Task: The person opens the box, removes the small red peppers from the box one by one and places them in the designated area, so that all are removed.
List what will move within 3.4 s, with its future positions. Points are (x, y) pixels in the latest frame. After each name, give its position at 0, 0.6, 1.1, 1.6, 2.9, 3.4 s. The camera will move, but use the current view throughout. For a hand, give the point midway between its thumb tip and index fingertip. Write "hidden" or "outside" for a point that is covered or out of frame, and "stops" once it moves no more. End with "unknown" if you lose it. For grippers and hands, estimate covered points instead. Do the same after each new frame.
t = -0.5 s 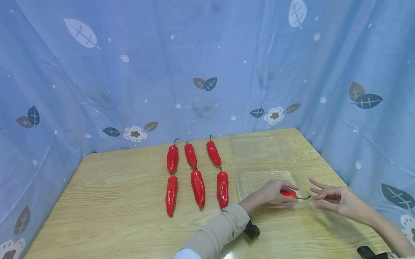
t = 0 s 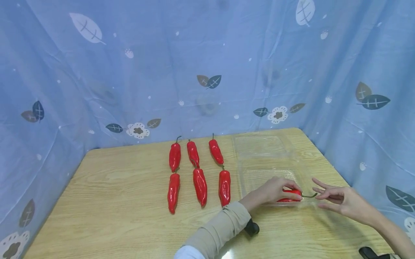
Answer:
small red pepper: (289, 196) (291, 193) (281, 188) (266, 189) (173, 192) (154, 168)
left hand: (304, 198) (306, 191) (297, 188) (281, 184) (179, 176) (156, 155)

